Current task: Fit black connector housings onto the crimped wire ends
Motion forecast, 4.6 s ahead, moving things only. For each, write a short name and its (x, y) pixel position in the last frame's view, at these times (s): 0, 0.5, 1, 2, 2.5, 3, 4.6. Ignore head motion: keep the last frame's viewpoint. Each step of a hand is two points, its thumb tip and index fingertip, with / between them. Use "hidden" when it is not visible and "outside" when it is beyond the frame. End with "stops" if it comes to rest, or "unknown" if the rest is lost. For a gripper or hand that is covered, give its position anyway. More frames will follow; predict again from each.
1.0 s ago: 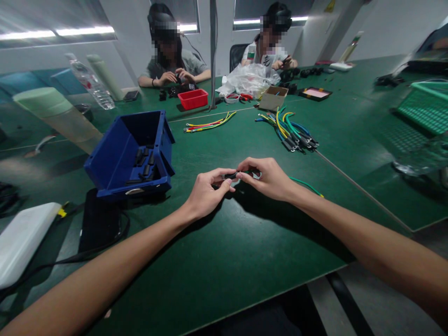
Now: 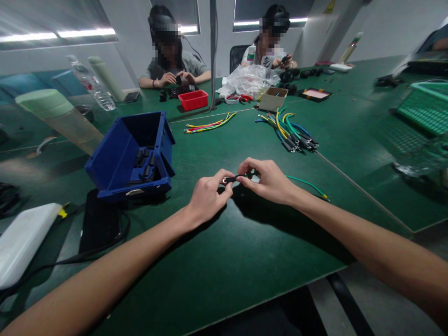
yellow-green crimped wire: (292, 177) (296, 182) (280, 150) (241, 135) (241, 128) (242, 130) (285, 127)
black connector housing: (231, 179) (236, 182) (235, 178) (235, 183) (236, 183) (234, 181) (295, 146)
left hand: (232, 185)/(234, 179) (232, 189)/(235, 185) (230, 183)/(233, 183) (235, 182)/(239, 185) (235, 184)/(234, 185) (232, 187)/(229, 190) (236, 189)/(236, 193)
right hand: (241, 180)/(240, 178) (240, 182)/(242, 183) (241, 180)/(236, 179) (235, 175)/(231, 169) (234, 181)/(233, 172) (232, 182)/(232, 171) (300, 137)/(299, 129)

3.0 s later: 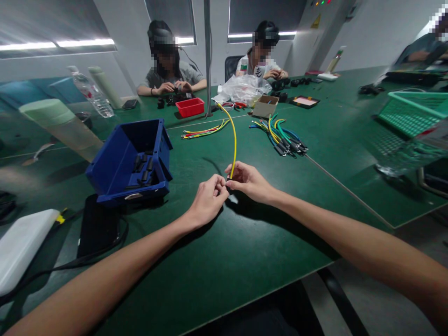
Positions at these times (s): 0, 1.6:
yellow-green crimped wire: (235, 136) (276, 132)
black connector housing: (229, 184) (285, 150)
right hand: (226, 185)/(226, 174) (290, 142)/(289, 134)

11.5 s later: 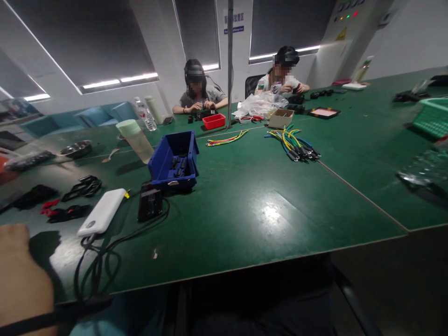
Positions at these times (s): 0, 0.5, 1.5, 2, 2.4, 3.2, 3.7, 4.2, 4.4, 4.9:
yellow-green crimped wire: hidden hidden hidden hidden (237, 136) (231, 136) (239, 137) (241, 139) (242, 140) (251, 147)
black connector housing: hidden hidden hidden hidden hidden hidden hidden (210, 171) (213, 171) (220, 173)

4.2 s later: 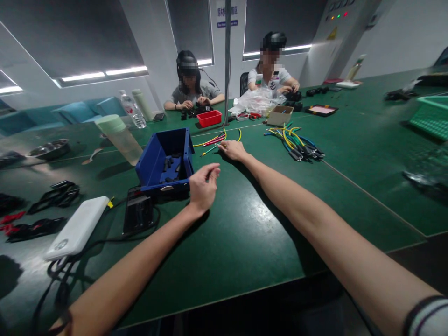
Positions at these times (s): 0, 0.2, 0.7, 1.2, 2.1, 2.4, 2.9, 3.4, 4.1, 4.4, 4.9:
yellow-green crimped wire: (240, 137) (240, 138) (251, 146) (268, 165) (262, 168) (264, 168) (274, 164) (267, 167) (268, 167) (267, 168) (269, 163)
black connector housing: (209, 175) (212, 175) (219, 176) (223, 178) (225, 180) (225, 180) (225, 182) (223, 179) (226, 179) (228, 181) (229, 182)
left hand: (217, 169)/(219, 165) (236, 188)/(239, 184) (227, 178)/(226, 178) (228, 175)/(225, 182) (228, 173)/(224, 180) (228, 174)/(225, 181) (228, 173)/(226, 183) (227, 174)/(226, 178) (229, 175)/(227, 180) (232, 178)/(231, 183) (235, 181)/(232, 184)
right hand: (218, 146)/(222, 150) (220, 148)/(222, 150) (225, 154)/(227, 158) (241, 180)/(241, 185) (239, 182)/(238, 187) stops

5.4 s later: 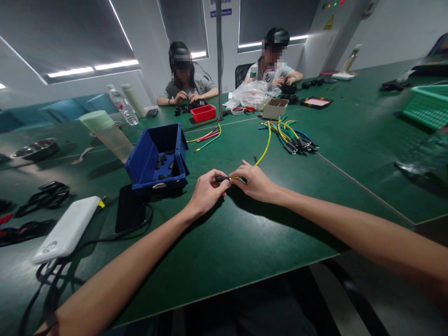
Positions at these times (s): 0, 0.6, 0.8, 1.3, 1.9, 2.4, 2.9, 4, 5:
right hand: (232, 181)/(227, 183) (236, 181)/(231, 184) (235, 180)/(233, 183) (237, 179)/(237, 182) (236, 179)/(235, 182) (233, 180)/(232, 184) (234, 179)/(231, 185) (233, 182)/(228, 189) (232, 183)/(226, 183)

